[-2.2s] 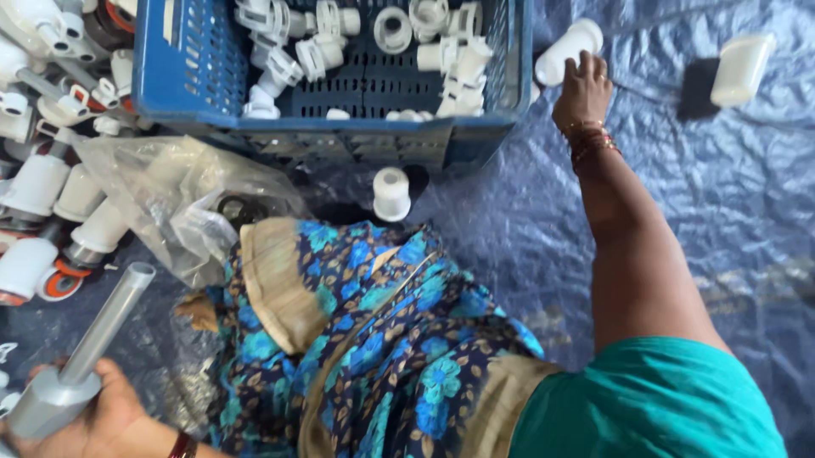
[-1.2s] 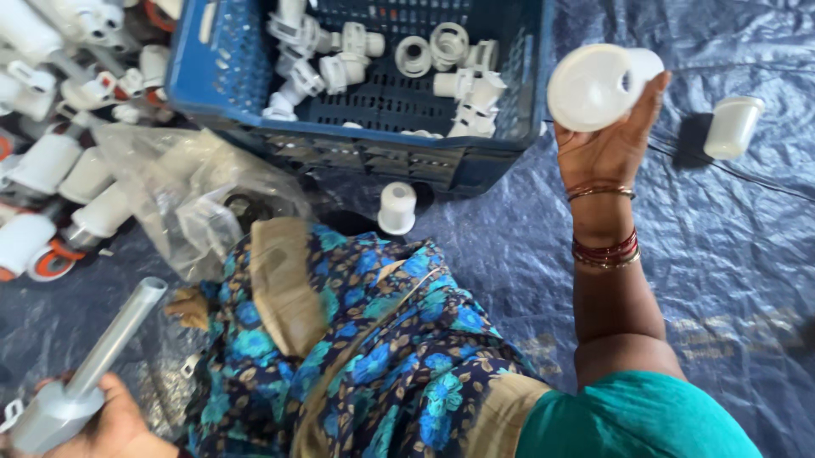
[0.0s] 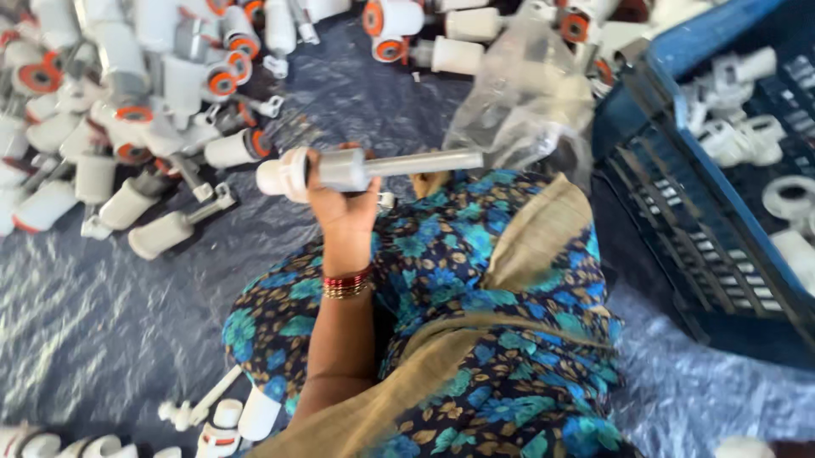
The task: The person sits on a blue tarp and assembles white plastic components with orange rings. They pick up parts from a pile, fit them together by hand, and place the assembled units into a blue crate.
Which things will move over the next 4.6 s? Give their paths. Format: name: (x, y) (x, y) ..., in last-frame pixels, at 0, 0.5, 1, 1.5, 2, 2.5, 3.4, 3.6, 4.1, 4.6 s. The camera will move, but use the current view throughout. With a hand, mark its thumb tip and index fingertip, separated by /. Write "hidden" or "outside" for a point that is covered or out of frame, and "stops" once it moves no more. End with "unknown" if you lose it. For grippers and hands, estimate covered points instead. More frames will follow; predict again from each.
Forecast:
grey valve stem with white slotted base: (341, 170) (353, 182) (341, 213) (251, 254) (268, 234) (288, 239) (297, 239) (302, 239) (306, 235) (308, 234)
white cup-shaped plastic housing: (601, 237) (574, 161) (402, 204) (300, 222) (319, 201) (348, 210) (361, 215) (367, 216) (380, 223) (377, 222)
small white cap with square loop: (387, 200) hidden hidden hidden (409, 133) (434, 171) (431, 188) (437, 196) (437, 191) (440, 206)
left hand: (306, 154)/(333, 149) (313, 166)/(353, 155) (310, 196)/(343, 183) (226, 251)/(249, 222) (235, 238)/(264, 211) (251, 235)/(285, 213) (255, 236)/(291, 214) (260, 237)/(296, 214) (265, 231)/(290, 221) (269, 226)/(302, 211)
right hand: (691, 399)/(707, 340) (574, 193)/(629, 142) (432, 243)/(436, 162) (372, 202)/(371, 193) (409, 134)/(399, 127) (442, 177)/(424, 160) (440, 199)/(425, 164) (443, 187)/(431, 150) (443, 199)/(434, 160) (454, 225)/(449, 188)

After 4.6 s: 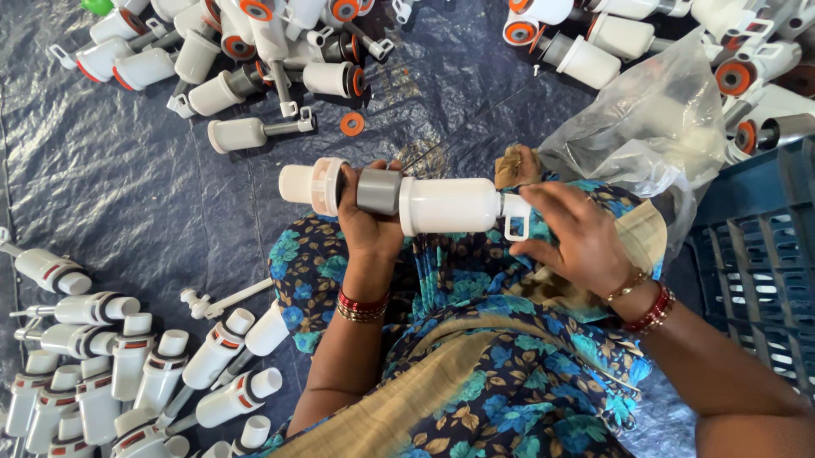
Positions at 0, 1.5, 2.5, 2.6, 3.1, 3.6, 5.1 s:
grey valve stem with white slotted base: (377, 191) (389, 194) (387, 191) (399, 195) (397, 191) (434, 140) (452, 170)
white cup-shaped plastic housing: (448, 206) (458, 208) (455, 207) (465, 217) (467, 206) (476, 193) (489, 211)
small white cap with square loop: (516, 214) (521, 218) (508, 232) (519, 243) (525, 233) (513, 230) hidden
left hand: (343, 169)/(379, 167) (353, 167)/(380, 175) (355, 162)/(378, 167) (366, 158)/(393, 166) (369, 156)/(383, 164) (441, 163)/(400, 119) (454, 198)/(437, 134)
right hand: (528, 240)/(538, 201) (535, 239)/(535, 196) (512, 251)/(520, 204) (517, 254)/(525, 209) (508, 246)/(527, 201) (498, 222)/(501, 198) (486, 249)/(497, 187)

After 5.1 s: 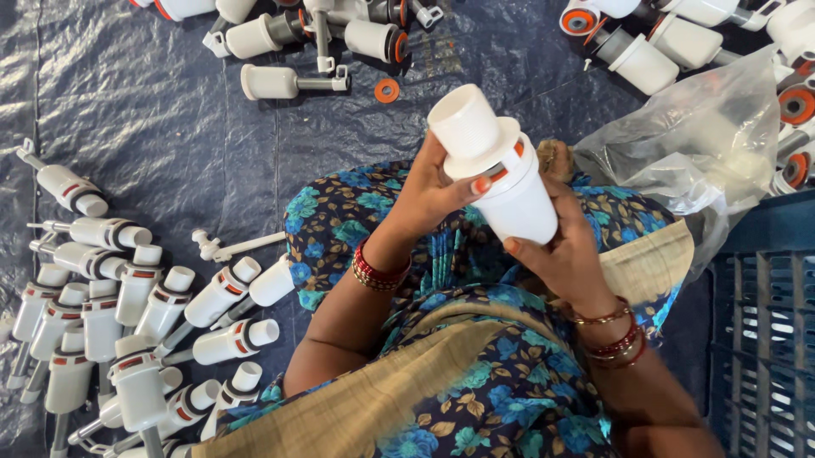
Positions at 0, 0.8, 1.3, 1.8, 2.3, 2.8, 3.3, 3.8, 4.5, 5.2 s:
grey valve stem with white slotted base: (486, 155) (494, 174) (482, 163) (472, 169) (479, 164) (475, 142) (463, 248) (435, 150) (494, 160) (472, 114)
white cup-shaped plastic housing: (517, 204) (534, 208) (526, 198) (508, 210) (504, 215) (511, 169) (512, 245) (456, 161) (461, 159) (465, 157)
small white cap with square loop: hidden (617, 283) (584, 285) (553, 287) (548, 300) (619, 230) hidden hidden hidden hidden
left hand: (485, 184)/(478, 115) (493, 203)/(491, 129) (495, 169)/(488, 128) (475, 167)/(475, 133) (496, 156)/(489, 117) (483, 120)/(464, 94) (488, 272)/(478, 233) (458, 147)/(435, 122) (509, 174)/(491, 140) (496, 133)/(471, 84)
right hand: (506, 242)/(529, 180) (500, 230)/(549, 170) (498, 242)/(519, 174) (488, 246)/(498, 183) (485, 235)/(489, 173) (494, 190)/(538, 128) (474, 276)/(490, 198) (678, 225)/(681, 229) (629, 160)/(641, 138) (708, 194)/(709, 173)

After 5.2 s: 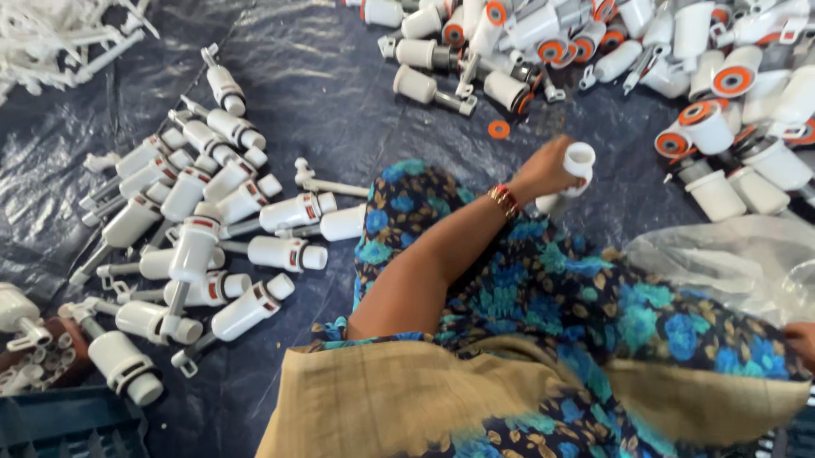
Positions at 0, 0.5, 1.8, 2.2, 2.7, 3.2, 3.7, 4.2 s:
grey valve stem with white slotted base: (577, 163) (584, 180) (595, 187) (594, 194) (595, 196) (588, 201) (491, 165) hidden
white cup-shaped plastic housing: (555, 195) (572, 187) (576, 184) (572, 189) (569, 197) (568, 204) (512, 160) hidden
black rubber washer: hidden (612, 181) (596, 178) (594, 185) (592, 188) (587, 199) (495, 161) hidden
left hand: (591, 184)/(586, 142) (594, 201)/(598, 161) (586, 177)/(580, 171) (585, 179)/(579, 178) (579, 188)/(574, 182) (577, 213)/(578, 183) (516, 171)/(511, 132) (444, 198)/(435, 171)
right hand: (749, 321)/(754, 306) (632, 183)/(628, 165) (594, 190)/(603, 173) (593, 197)/(604, 177) (598, 198)/(605, 177) (591, 203)/(593, 181) (611, 193)/(630, 173) (686, 209)/(733, 197)

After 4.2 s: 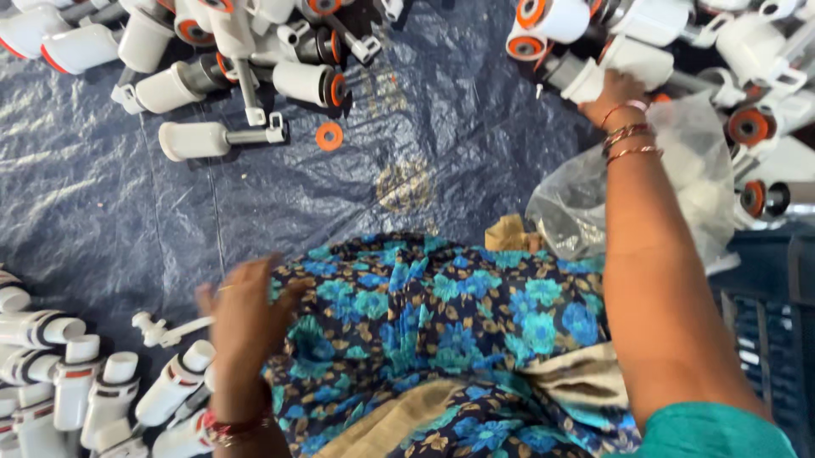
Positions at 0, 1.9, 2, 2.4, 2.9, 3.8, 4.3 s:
white and grey valve body with orange ring: (579, 79) (421, 196) (413, 191) (420, 192) (421, 185) (422, 182) (424, 174)
white slotted threaded valve base: hidden hidden hidden (472, 200) (451, 210) (451, 222) (447, 221)
left hand: (299, 286)/(271, 256) (382, 203)/(385, 190) (380, 197)/(384, 183) (410, 201)/(412, 180) (429, 214)/(436, 186) (435, 217)/(432, 199) (432, 216)/(431, 198)
right hand: (567, 102)/(610, 59) outside unknown

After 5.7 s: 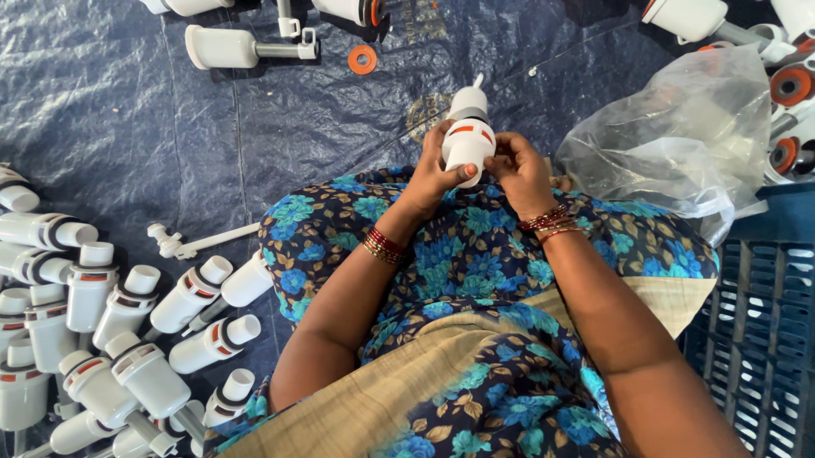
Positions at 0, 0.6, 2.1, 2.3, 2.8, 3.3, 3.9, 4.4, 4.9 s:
white and grey valve body with orange ring: (469, 106) (509, 115) (490, 136) (489, 135) (487, 140) (482, 160) (489, 181) (484, 169) (480, 137)
white slotted threaded valve base: (466, 149) (401, 118) (426, 109) (430, 102) (434, 99) (426, 122) (440, 133) (444, 125) (435, 109)
left hand: (472, 169)/(454, 122) (344, 96)/(424, 81) (448, 116)/(452, 82) (455, 113)/(450, 67) (454, 107)/(437, 71) (446, 123)/(433, 97) (477, 137)/(462, 99) (481, 140)/(469, 99) (457, 95)/(432, 73)
right hand: (485, 158)/(489, 141) (515, 152)/(518, 79) (469, 172)/(479, 96) (462, 167)/(480, 90) (460, 174)/(479, 95) (456, 190)/(471, 107) (462, 205)/(463, 122) (453, 198)/(468, 113) (450, 148)/(491, 91)

